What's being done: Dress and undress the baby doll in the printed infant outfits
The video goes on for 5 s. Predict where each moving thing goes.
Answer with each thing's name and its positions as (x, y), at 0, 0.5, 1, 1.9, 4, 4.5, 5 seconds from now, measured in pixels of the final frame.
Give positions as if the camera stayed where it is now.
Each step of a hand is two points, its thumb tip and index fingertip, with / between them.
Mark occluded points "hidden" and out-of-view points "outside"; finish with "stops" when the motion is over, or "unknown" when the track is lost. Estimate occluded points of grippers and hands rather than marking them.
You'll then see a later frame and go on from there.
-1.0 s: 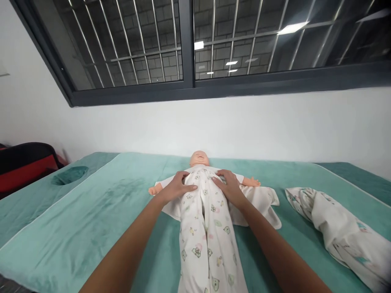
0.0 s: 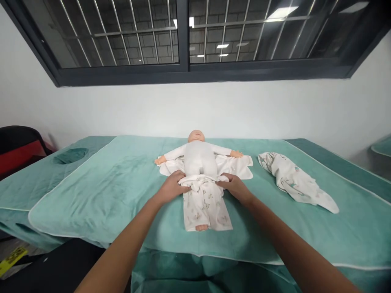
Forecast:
baby doll: (199, 159) (199, 159) (199, 159) (199, 159) (157, 147) (138, 153) (137, 155)
white baby shirt with pale print: (220, 165) (220, 165) (220, 165) (220, 165) (220, 165) (220, 165) (204, 169)
baby pants with pale green and pink print: (205, 202) (206, 206) (208, 212) (191, 205) (176, 194) (176, 194) (175, 207)
left hand: (190, 189)/(187, 183) (200, 240)/(190, 186) (207, 231)/(200, 206) (173, 204)/(175, 198) (148, 136)/(155, 144) (127, 149)/(126, 148) (176, 176)/(180, 171)
right hand: (217, 183)/(218, 183) (226, 241)/(221, 186) (223, 229)/(222, 211) (206, 189)/(222, 178) (161, 123)/(162, 126) (152, 135)/(156, 137) (197, 160)/(199, 158)

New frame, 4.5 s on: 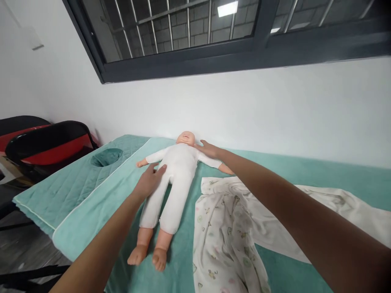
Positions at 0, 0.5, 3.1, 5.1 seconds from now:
baby pants with pale green and pink print: (226, 240) (228, 277) hidden hidden
baby shirt with teal print: outside outside outside (240, 199)
left hand: (166, 166)/(163, 162) (247, 240)/(255, 230) (253, 264)/(246, 235) unknown
right hand: (196, 145)/(198, 147) (278, 205)/(280, 199) outside outside

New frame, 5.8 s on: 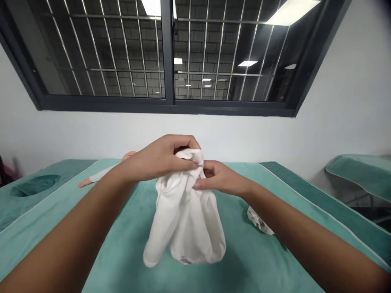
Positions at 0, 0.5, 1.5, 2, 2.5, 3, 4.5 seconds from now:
baby shirt with teal print: (186, 212) (182, 186) (190, 212) (192, 206) stops
left hand: (197, 163)/(196, 163) (158, 167)/(151, 171) (184, 192)/(185, 190) (183, 185)/(181, 179) (165, 187)/(170, 179) (146, 184)/(152, 176) (186, 220)/(187, 225)
right hand: (194, 184)/(184, 174) (219, 177)/(212, 176) (194, 192)/(195, 186) (197, 184)/(198, 179) (187, 191)/(189, 184) (190, 188)/(188, 187) (230, 180)/(232, 180)

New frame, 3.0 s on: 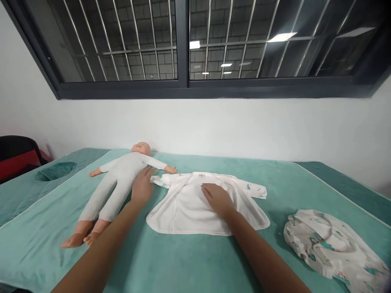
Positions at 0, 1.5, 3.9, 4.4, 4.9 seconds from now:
baby doll: (122, 175) (122, 175) (168, 177) (209, 194) (206, 195)
baby shirt with teal print: (202, 205) (203, 204) (236, 216) (236, 216) (187, 228)
left hand: (152, 181)/(159, 171) (197, 233)/(198, 240) (156, 170)/(164, 169) (194, 185)/(198, 188) (187, 187)/(190, 186)
right hand: (204, 190)/(201, 188) (258, 184)/(261, 184) (170, 148)/(178, 154) (211, 163)/(214, 173) (170, 183)/(176, 181)

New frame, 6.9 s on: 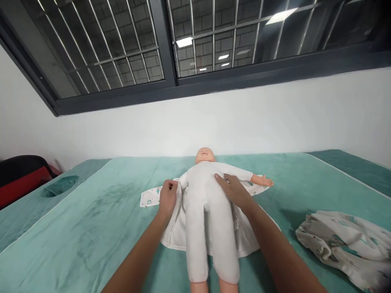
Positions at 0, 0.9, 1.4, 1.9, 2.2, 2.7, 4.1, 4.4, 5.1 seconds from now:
baby doll: (206, 195) (195, 208) (195, 208) (195, 208) (195, 208) (188, 203) (189, 215) stops
baby shirt with teal print: (208, 220) (211, 216) (209, 216) (202, 212) (205, 213) (213, 221) (195, 199) (192, 203) (194, 199)
left hand: (176, 182)/(176, 186) (177, 173)/(177, 176) (184, 191)/(184, 193) (177, 186)/(180, 182) (197, 173)/(199, 173) (217, 178)/(218, 174) (195, 169)/(199, 168) unknown

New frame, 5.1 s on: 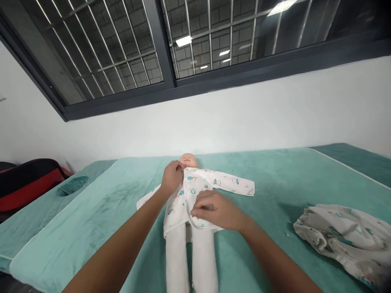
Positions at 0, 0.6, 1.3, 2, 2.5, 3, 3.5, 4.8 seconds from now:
baby shirt with teal print: (194, 195) (190, 198) (185, 198) stops
baby pants with teal print: (345, 240) (345, 240) (341, 249) (153, 264) outside outside outside outside
left hand: (180, 169)/(185, 170) (175, 207)/(175, 193) (161, 209)/(165, 200) (145, 214)/(151, 208) (124, 206)/(139, 193) (86, 265)/(144, 217) (111, 215)/(136, 217) outside/(170, 262)
right hand: (193, 209)/(197, 219) (219, 214)/(224, 223) (359, 265)/(348, 251) (175, 220)/(174, 191) (149, 218)/(158, 229) (145, 223)/(163, 231) outside (182, 261)/(165, 244)

